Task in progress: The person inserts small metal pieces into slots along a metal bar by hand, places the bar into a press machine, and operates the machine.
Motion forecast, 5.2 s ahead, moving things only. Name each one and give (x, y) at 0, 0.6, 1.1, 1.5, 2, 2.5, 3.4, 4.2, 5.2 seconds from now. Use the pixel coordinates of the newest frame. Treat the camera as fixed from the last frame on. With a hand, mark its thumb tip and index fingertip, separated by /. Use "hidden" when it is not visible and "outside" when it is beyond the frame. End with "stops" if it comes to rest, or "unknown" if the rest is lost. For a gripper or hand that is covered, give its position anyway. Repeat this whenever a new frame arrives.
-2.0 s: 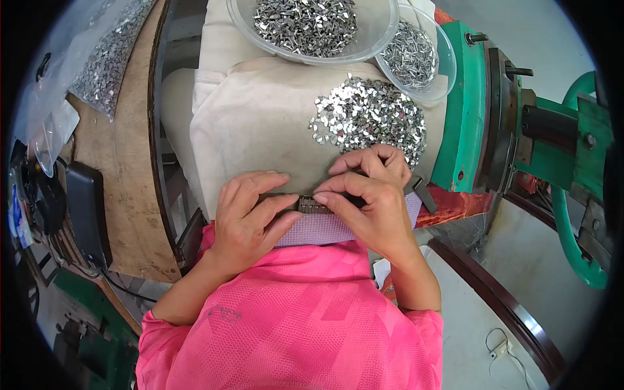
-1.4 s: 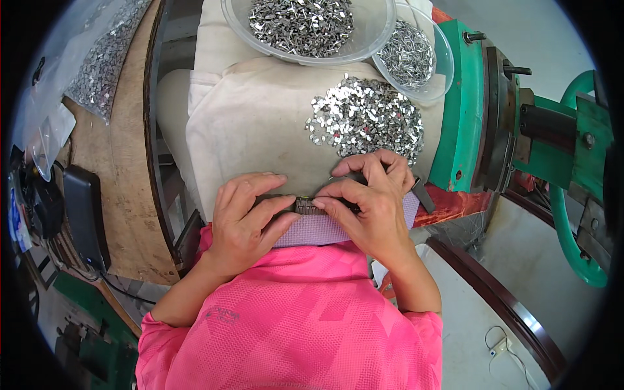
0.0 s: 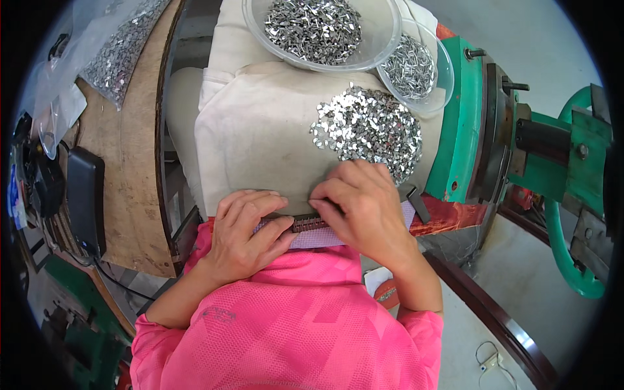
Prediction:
left hand: (288, 232)/(285, 222) (290, 220)/(287, 205) (291, 220)/(288, 205) (288, 220)/(285, 204) (286, 221)/(284, 204) (288, 219)/(286, 205) (287, 223)/(284, 203) (324, 194)/(325, 184) (322, 192)/(324, 185)
right hand: (319, 205)/(320, 201) (340, 188)/(341, 182) (373, 186)/(379, 182) (385, 189)/(388, 181) (358, 200)/(365, 193) (332, 209)/(340, 199) (348, 193)/(352, 186) (359, 190)/(361, 186) (399, 81)/(400, 76)

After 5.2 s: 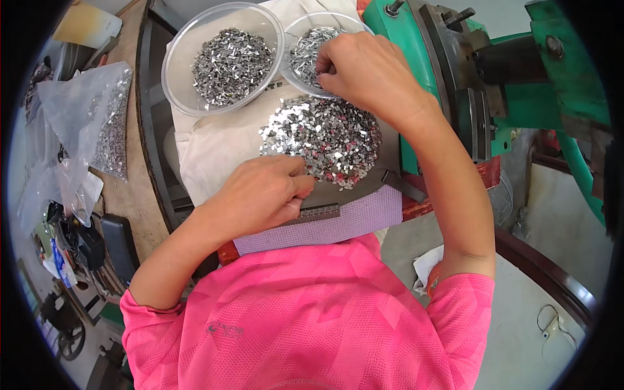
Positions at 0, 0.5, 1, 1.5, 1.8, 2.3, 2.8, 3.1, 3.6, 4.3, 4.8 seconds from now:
left hand: (294, 202)/(293, 195) (288, 202)/(287, 193) (287, 200)/(281, 192) (289, 162)/(279, 153) (302, 63)/(300, 52) (342, 58)/(332, 33) (332, 44)/(329, 38) (336, 40)/(336, 38) (341, 35)/(343, 31) (250, 186)/(253, 170) (251, 221)/(254, 210)
right hand: (332, 73)/(334, 67) (325, 65)/(326, 65) (321, 67)/(328, 63) (322, 75)/(325, 68) (326, 75)/(331, 70) (346, 39)/(343, 44) (350, 34)/(342, 41) (346, 36)/(338, 37) (352, 24)/(349, 29) (322, 165)/(322, 159) (326, 198)/(326, 191)

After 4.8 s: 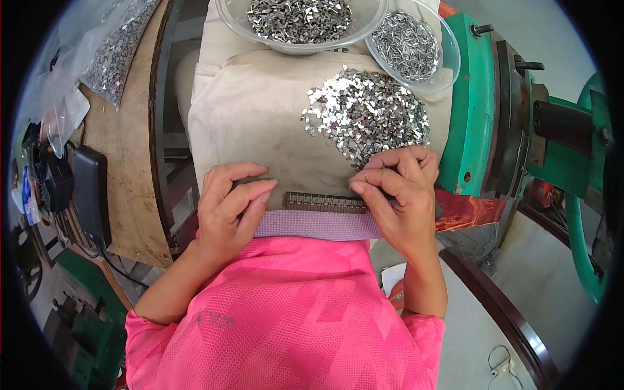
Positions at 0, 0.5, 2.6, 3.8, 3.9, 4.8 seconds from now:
right hand: (355, 189)/(359, 182) (348, 203)/(352, 192) (359, 205)/(367, 194) (415, 120)/(416, 104) (392, 166)/(392, 151) (352, 207)/(356, 194)

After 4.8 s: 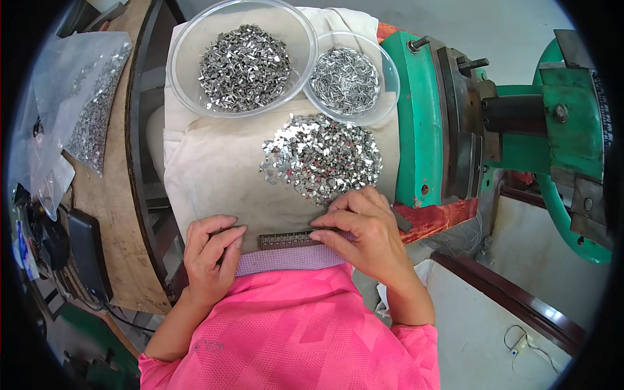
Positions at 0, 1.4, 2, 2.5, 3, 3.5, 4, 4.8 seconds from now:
flat metal cover bar: (401, 220) (401, 220) (401, 220) (396, 218) (397, 230) (297, 244) stops
left hand: (236, 241)/(240, 230) (259, 255)/(254, 243) (258, 256)/(254, 244) (256, 252)/(250, 240) (256, 254)/(248, 240) (248, 241)/(241, 240) (259, 245)/(250, 243) (258, 248)/(247, 249)
right hand: (320, 237)/(321, 225) (376, 124)/(380, 115) (386, 224)/(390, 213) (398, 239)/(409, 220) (399, 242)/(407, 227) (332, 250)/(332, 233) (324, 248)/(320, 232) (330, 245)/(335, 224)

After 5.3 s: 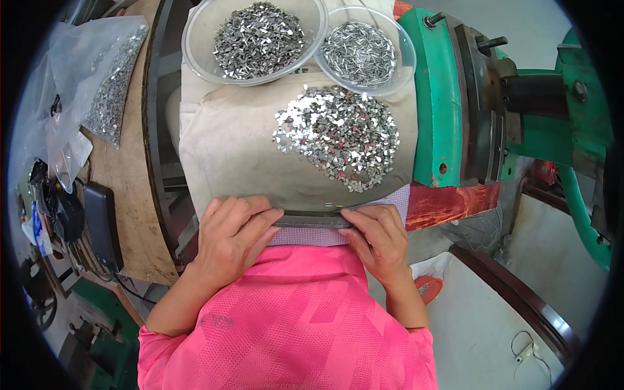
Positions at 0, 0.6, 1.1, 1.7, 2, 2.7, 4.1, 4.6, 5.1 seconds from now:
slotted metal bar: (312, 220) (484, 195) (478, 206) (487, 156) (487, 156) (486, 156) (497, 114) (493, 110) (494, 110)
flat metal cover bar: (312, 223) (491, 199) (482, 209) (491, 158) (491, 157) (488, 157) (499, 115) (494, 111) (496, 110)
steel clamp block: (492, 149) (492, 149) (492, 149) (492, 149) (492, 149) (492, 149) (498, 109) (492, 104) (493, 104)
left hand: (273, 232)/(275, 215) (471, 174)/(486, 164) (488, 181)/(486, 170) (465, 171)/(484, 158) (461, 173)/(488, 157) (455, 172)/(485, 159) (477, 134)/(479, 69) (474, 133)/(476, 68) unknown
right hand: (341, 231)/(345, 213) (481, 222)/(500, 218) (464, 230)/(481, 227) (498, 174)/(504, 162) (493, 152)/(486, 147) (498, 148)/(485, 147) unknown

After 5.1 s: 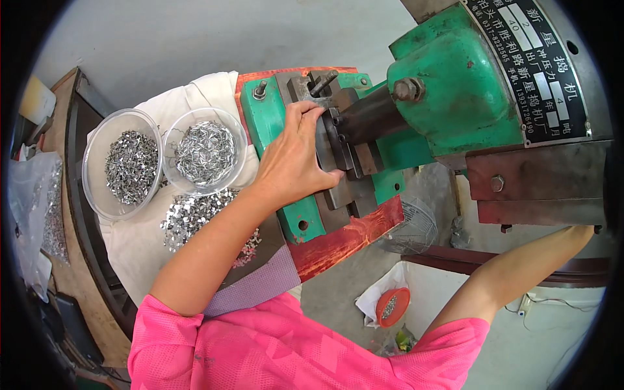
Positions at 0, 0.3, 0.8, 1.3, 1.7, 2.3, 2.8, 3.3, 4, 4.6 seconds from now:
slotted metal bar: (339, 147) (338, 148) (345, 191) (346, 191) (346, 191) (346, 191) (350, 203) (232, 228) (128, 133) (181, 284)
flat metal cover bar: (341, 147) (340, 148) (347, 191) (349, 191) (349, 191) (349, 191) (352, 202) (232, 229) (123, 124) (276, 272)
steel clamp block: (336, 142) (336, 143) (342, 185) stops
right hand: (576, 215)/(579, 213) (548, 201)/(557, 200) (579, 200)/(578, 191) (527, 213)/(529, 209) (377, 176)/(377, 185) (376, 185)/(382, 188) (363, 230)/(373, 230) (303, 231)/(315, 216) (135, 116)/(145, 102) (323, 254)/(323, 251)

